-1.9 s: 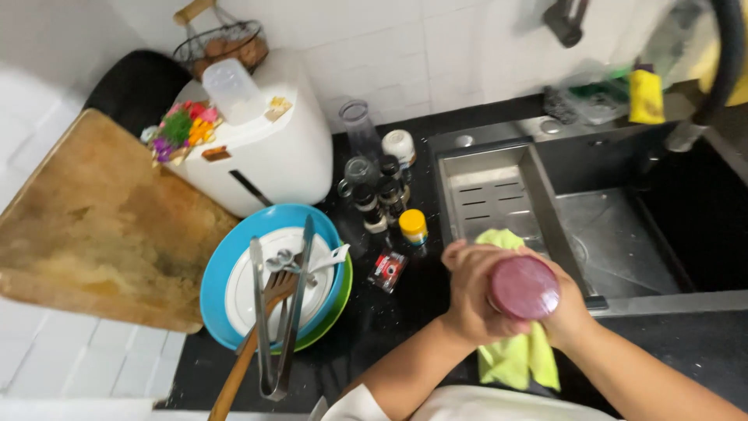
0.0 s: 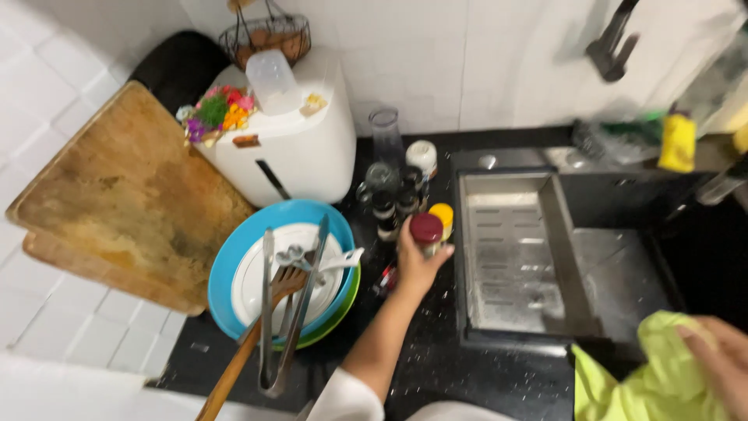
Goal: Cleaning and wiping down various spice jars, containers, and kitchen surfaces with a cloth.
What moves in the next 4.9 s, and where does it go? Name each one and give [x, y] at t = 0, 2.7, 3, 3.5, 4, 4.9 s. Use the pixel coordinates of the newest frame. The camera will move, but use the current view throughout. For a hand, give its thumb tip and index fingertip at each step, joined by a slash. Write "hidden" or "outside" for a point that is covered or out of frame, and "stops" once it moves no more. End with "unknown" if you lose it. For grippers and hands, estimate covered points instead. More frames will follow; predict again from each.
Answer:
lime green cloth: [649, 380] hidden [665, 367] [639, 384] [521, 307] [518, 309]
clear jar with black lid: hidden [531, 160] [515, 292] [504, 293] [493, 319] [495, 258]
right hand: [673, 334]/[665, 330] [520, 224]/[525, 211] [507, 347]/[500, 331] [640, 359]/[652, 320] [523, 312]/[534, 292] [517, 313]/[537, 264]

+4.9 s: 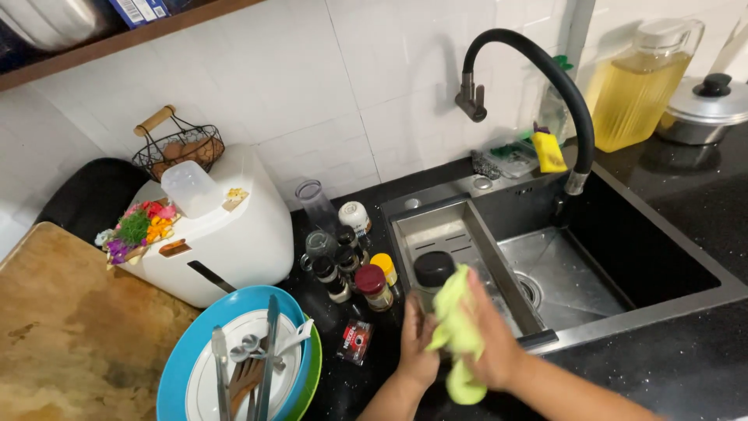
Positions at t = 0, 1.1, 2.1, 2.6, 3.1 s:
lime green cloth: [458, 331] [471, 346] [523, 331] [604, 341] [610, 334]
clear jar with black lid: [435, 290] [435, 310] [410, 345] [367, 332] [347, 307]
left hand: [430, 315]/[424, 281] [453, 333]/[436, 296] [429, 361]/[392, 323] [384, 341]/[351, 318] [366, 315]/[321, 299]
right hand: [467, 333]/[468, 285] [472, 332]/[467, 300] [506, 312]/[510, 313] [583, 336]/[589, 320] [600, 347]/[601, 293]

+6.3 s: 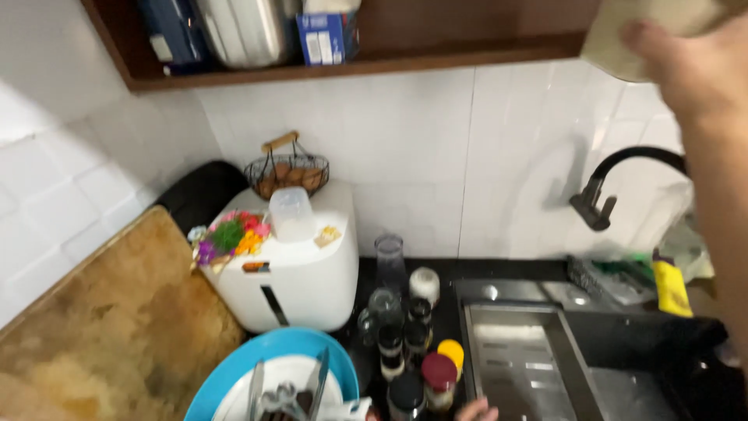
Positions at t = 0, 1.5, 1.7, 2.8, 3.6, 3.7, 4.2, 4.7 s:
bamboo-lidded canister with pale contents: [649, 35] outside outside outside outside outside [510, 417] [527, 400]
left hand: outside/[495, 402] outside outside outside outside outside [456, 417]/[517, 403] outside/[517, 389]
right hand: [623, 31]/outside outside outside/[520, 406] outside/[567, 397] outside/[553, 419] outside outside outside

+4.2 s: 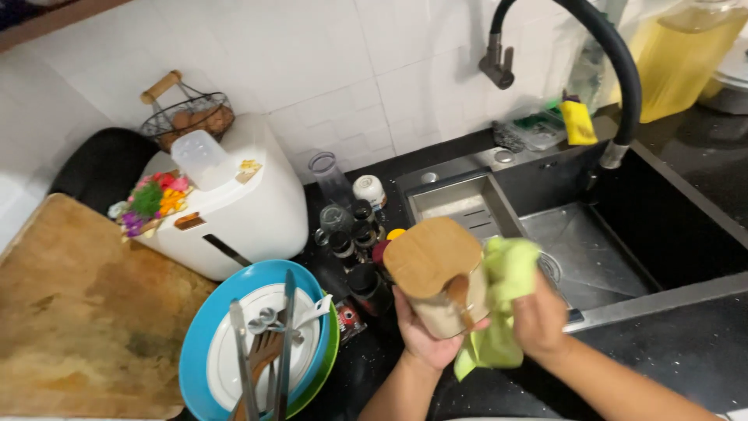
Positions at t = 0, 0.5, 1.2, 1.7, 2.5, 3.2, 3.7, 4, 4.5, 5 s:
lime green cloth: [503, 304] [503, 294] [504, 324] [508, 308] [523, 323] [500, 377] [532, 380] [618, 284] [597, 335] [597, 335]
bamboo-lidded canister with pale contents: [438, 278] [441, 258] [448, 266] [442, 251] [462, 281] [459, 282] [444, 321] [401, 366] [406, 366] [392, 353]
left hand: [395, 292]/[443, 267] [402, 302]/[437, 254] [393, 297]/[445, 254] [414, 309]/[446, 261] [392, 316]/[413, 255] [463, 357]/[422, 257] [470, 379]/[409, 305] [425, 420]/[359, 354] [425, 415]/[357, 354] [414, 399]/[348, 340]
right hand: [520, 287]/[509, 265] [486, 307]/[477, 305] [514, 305]/[510, 284] [460, 341]/[459, 315] [492, 334]/[525, 254] [530, 259]/[490, 245] [526, 307]/[515, 306] [597, 311]/[602, 303] [444, 392]/[423, 319] [425, 371]/[404, 311]

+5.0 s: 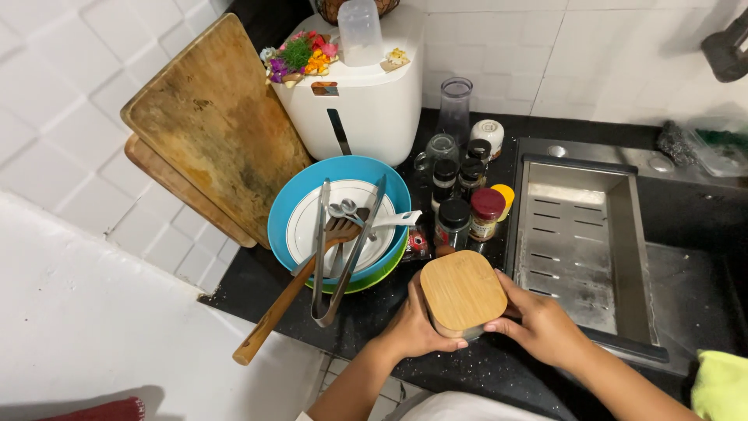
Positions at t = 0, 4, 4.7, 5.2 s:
lime green cloth: [722, 388] [722, 388] [722, 388] outside
bamboo-lidded canister with pale contents: [462, 297] [435, 256] stops
bamboo-lidded canister with dark contents: hidden outside [574, 273] [566, 282]
right hand: [488, 328]/[493, 267] outside [552, 345]/[665, 304] [723, 398]/[743, 382]

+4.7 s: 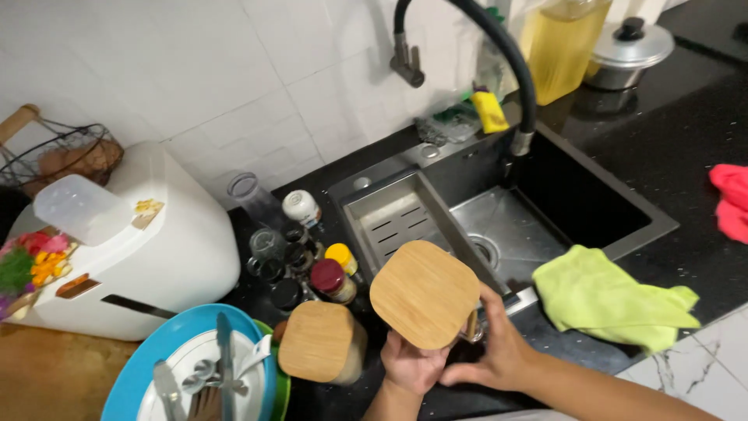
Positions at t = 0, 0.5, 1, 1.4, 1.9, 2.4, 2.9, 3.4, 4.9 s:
lime green cloth: [608, 299] [580, 290] [434, 305] [444, 304] [437, 286] [458, 315] [462, 278] [445, 313] [484, 349]
bamboo-lidded canister with dark contents: [427, 298] [429, 300] [451, 333] [436, 336] [400, 306] [404, 325] [423, 312] [401, 308] [422, 306]
left hand: [388, 329]/[427, 296] [378, 313]/[417, 292] [403, 325]/[436, 308] [383, 320]/[427, 294] [369, 308]/[413, 288] [378, 311]/[415, 290] [408, 355]/[409, 290] [404, 360]/[399, 289] [454, 384]/[366, 289]
right hand: [449, 377]/[491, 298] [569, 306]/[570, 286] [445, 342]/[428, 318] [475, 322]/[450, 295] [455, 332]/[443, 294] [466, 348]/[457, 310] [479, 315]/[471, 277] [450, 363]/[446, 340] [457, 356]/[461, 315]

